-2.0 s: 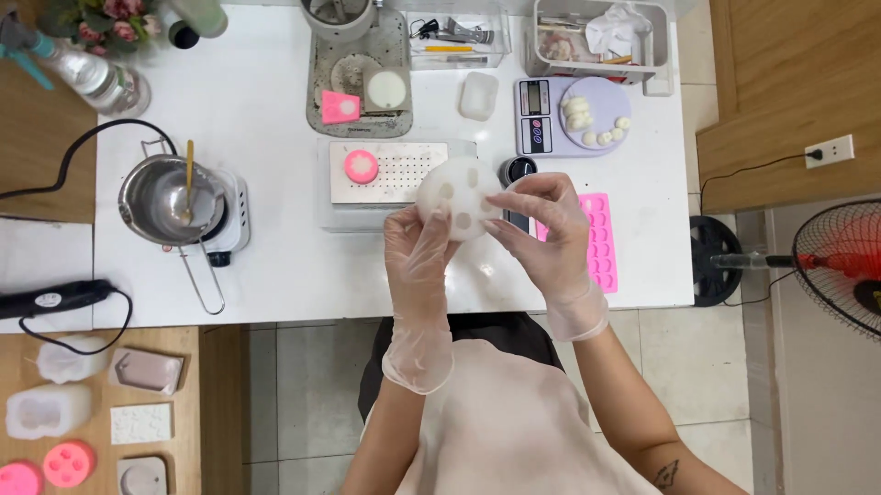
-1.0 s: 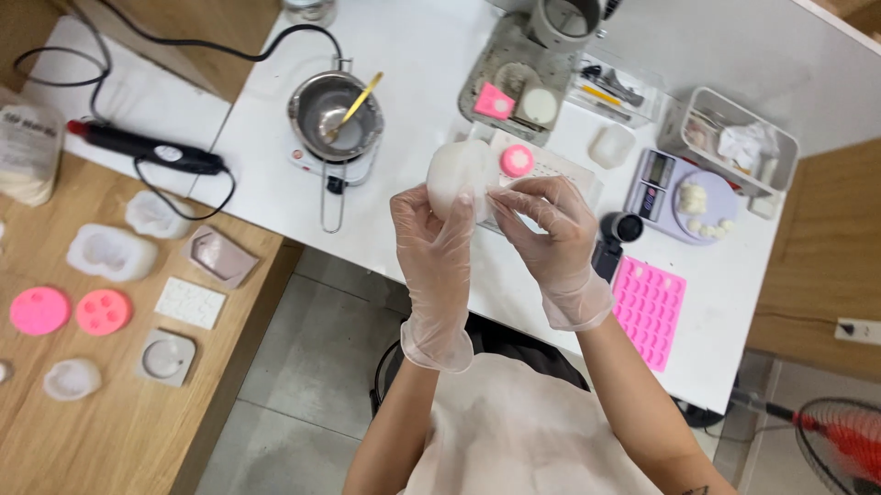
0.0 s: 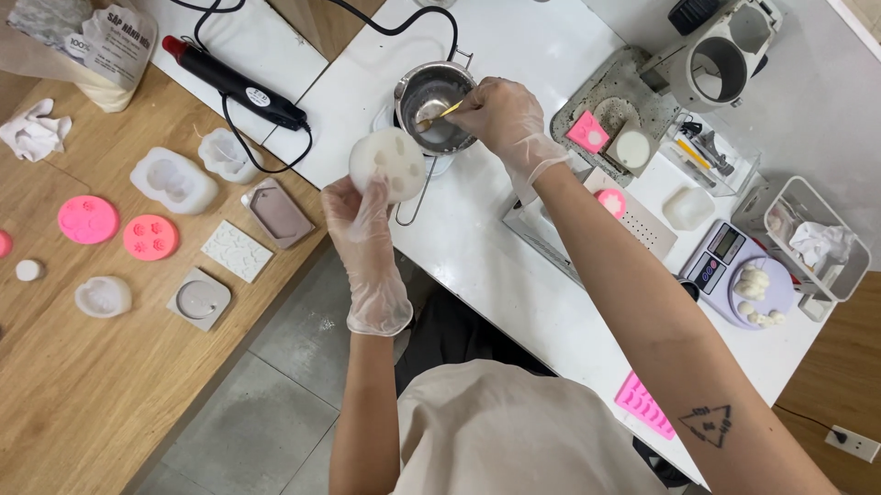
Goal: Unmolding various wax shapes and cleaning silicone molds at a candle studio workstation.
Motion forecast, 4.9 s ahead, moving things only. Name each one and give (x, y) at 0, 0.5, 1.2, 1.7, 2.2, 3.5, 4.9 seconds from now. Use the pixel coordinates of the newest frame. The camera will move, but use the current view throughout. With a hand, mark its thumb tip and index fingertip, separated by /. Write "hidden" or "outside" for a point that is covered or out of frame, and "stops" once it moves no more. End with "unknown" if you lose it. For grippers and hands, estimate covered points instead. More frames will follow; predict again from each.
round white silicone mold with small cavities: (387, 165) (420, 120) (423, 112) (432, 106) (449, 104) (447, 98) (466, 103)
gold spoon: (445, 113) (495, 103) stops
left hand: (376, 179)/(364, 178) (410, 137)/(398, 135) (424, 121)/(400, 119) (425, 118)/(408, 112) (457, 119)/(439, 100) (447, 107)/(426, 93) (474, 112)/(451, 92)
right hand: (459, 120)/(461, 116) (442, 129)/(448, 106) (461, 112)/(465, 113) (471, 109)/(463, 112) (459, 125)/(466, 117) (457, 116)/(471, 106) (479, 128)/(483, 121)

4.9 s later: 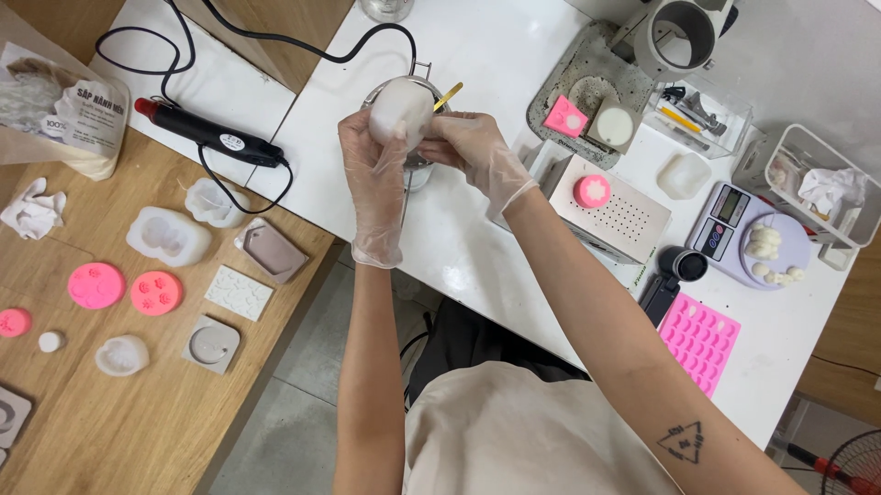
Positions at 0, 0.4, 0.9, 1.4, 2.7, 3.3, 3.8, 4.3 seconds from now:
round white silicone mold with small cavities: (402, 113) (390, 113) (374, 118) (375, 125) (451, 165) (664, 353) (776, 373) (825, 317)
small translucent rectangular mold: (684, 176) (684, 176) (684, 176) (684, 176) (684, 176) (684, 176) (684, 176) (674, 196)
left hand: (407, 123)/(380, 107) (396, 125)/(370, 112) (369, 123)/(354, 126) (367, 121)/(353, 128) (440, 163)/(420, 169) (673, 361)/(652, 341) (714, 191)/(684, 173) (664, 191)/(662, 172)
right hand: (423, 134)/(430, 125) (428, 134)/(431, 127) (432, 150)/(403, 109) (435, 157)/(410, 100) (463, 241)/(531, 158) (657, 383)/(711, 332) (791, 386)/(795, 367) (822, 323)/(856, 308)

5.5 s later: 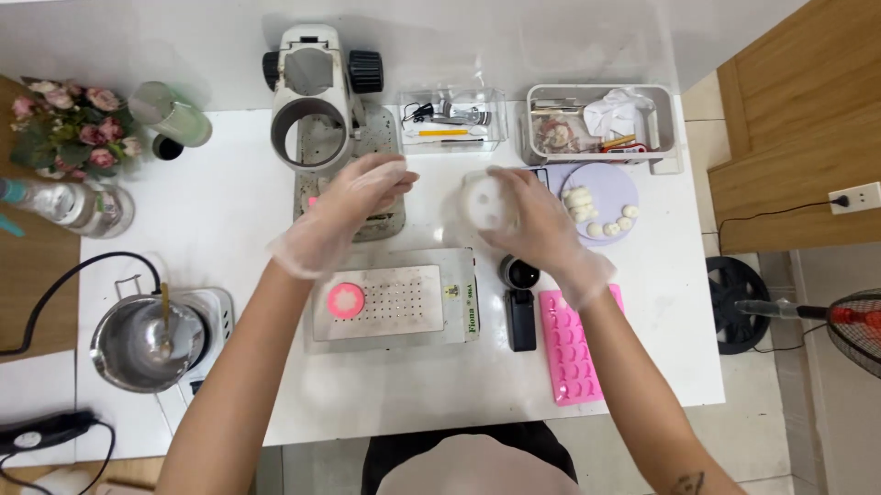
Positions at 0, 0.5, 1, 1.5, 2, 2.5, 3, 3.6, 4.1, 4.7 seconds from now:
round white silicone mold with small cavities: (489, 203) (423, 199) (424, 203) (426, 207) stops
gray square mold with white wax disc: (369, 196) (369, 196) (369, 196) (363, 190) (464, 288) (424, 432) (478, 459) (490, 458) (500, 488) (497, 483)
left hand: (398, 170)/(410, 165) (217, 429)/(249, 399) (276, 434)/(295, 404) (282, 435)/(296, 403) (359, 424)/(371, 372) (443, 469)/(414, 420) outside/(466, 438) (441, 446)/(442, 447) (439, 484)/(457, 492) (437, 484)/outside
right hand: (487, 236)/(492, 174) (431, 225)/(417, 165) (387, 221)/(356, 166) (384, 208)/(365, 159) (422, 328)/(475, 266) (478, 475)/(471, 391) (513, 449)/(499, 418) (550, 446)/(529, 474) (586, 457)/(558, 484) (572, 444)/(557, 468)

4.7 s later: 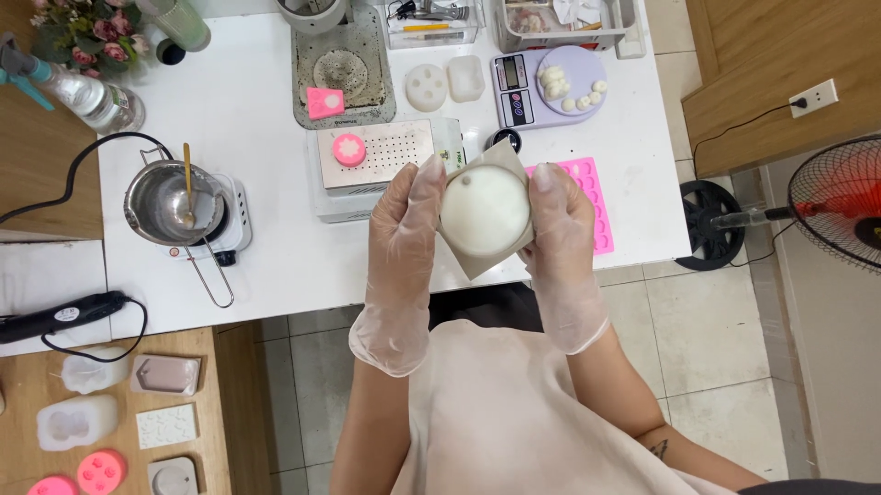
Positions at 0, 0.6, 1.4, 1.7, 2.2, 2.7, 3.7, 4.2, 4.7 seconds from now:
gray square mold with white wax disc: (486, 209) (500, 172) (470, 144) (467, 142) (473, 128) (480, 133) (490, 154) (492, 152) (462, 126)
left hand: (433, 165)/(448, 188) (432, 158)/(450, 183) (419, 127)/(434, 148) (415, 124)/(431, 142) (437, 141)/(451, 154) (431, 139)/(448, 161) (431, 142)/(445, 161) (433, 142)/(450, 156) (427, 146)/(445, 169)
right hand: (545, 165)/(536, 203) (546, 114)/(537, 156) (522, 99)/(510, 141) (521, 98)/(502, 131) (530, 103)/(512, 136) (535, 105)/(518, 145) (548, 105)/(535, 135) (547, 104)/(536, 134) (506, 126)/(491, 158)

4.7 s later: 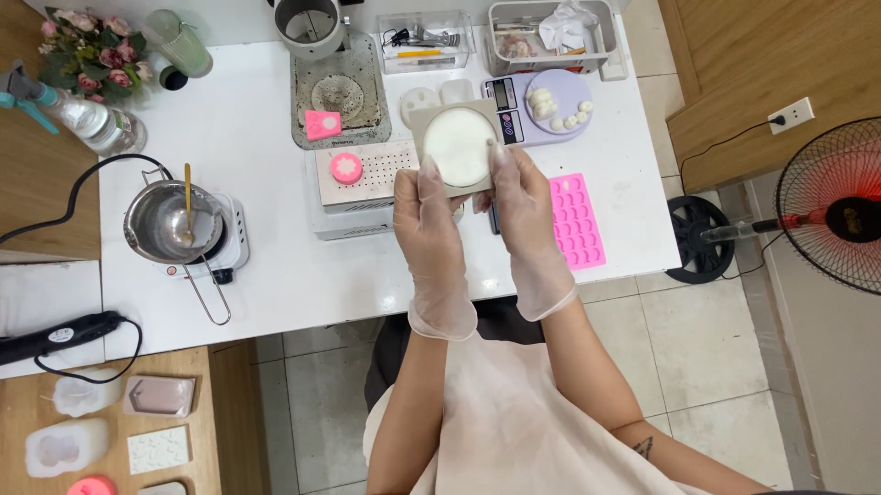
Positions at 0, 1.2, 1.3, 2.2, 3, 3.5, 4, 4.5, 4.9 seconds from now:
gray square mold with white wax disc: (458, 147) (465, 150) (472, 159) (494, 212) (485, 204) (482, 204) (466, 191) (471, 185) (478, 186)
left hand: (426, 165)/(443, 187) (422, 166)/(443, 169) (414, 166)/(433, 168) (451, 174)/(462, 195) (431, 170)/(446, 187) (429, 174)/(444, 192) (416, 176)/(428, 195) (415, 169)/(429, 188) (419, 165)/(434, 188)
right hand: (500, 147)/(486, 177) (520, 144)/(504, 179) (520, 146)/(512, 182) (524, 153)/(519, 182) (533, 155)/(520, 183) (525, 156)/(516, 184) (519, 157)/(507, 193) (522, 146)/(508, 171) (533, 149)/(522, 175)

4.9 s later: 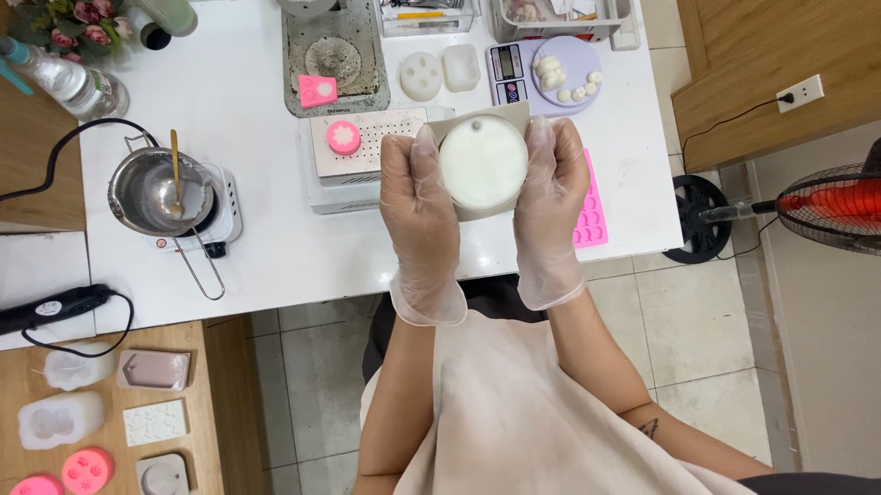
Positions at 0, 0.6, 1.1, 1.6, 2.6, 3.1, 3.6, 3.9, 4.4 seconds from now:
gray square mold with white wax disc: (482, 162) (488, 166) (488, 162) (479, 134) (483, 155) (481, 167) (484, 168) (475, 167) (473, 174)
left hand: (419, 138)/(435, 164) (423, 136)/(436, 167) (416, 143)/(438, 164) (425, 155)/(449, 162) (424, 158)/(442, 181) (401, 153)/(429, 167) (406, 150)/(430, 158) (404, 155)/(436, 157) (397, 154)/(433, 161)
right hand: (541, 122)/(529, 150) (552, 129)/(540, 161) (556, 125)/(542, 159) (564, 138)/(540, 151) (549, 123)/(521, 130) (548, 128)/(535, 164) (559, 133)/(540, 172) (537, 136)/(524, 166) (533, 142)/(508, 152)

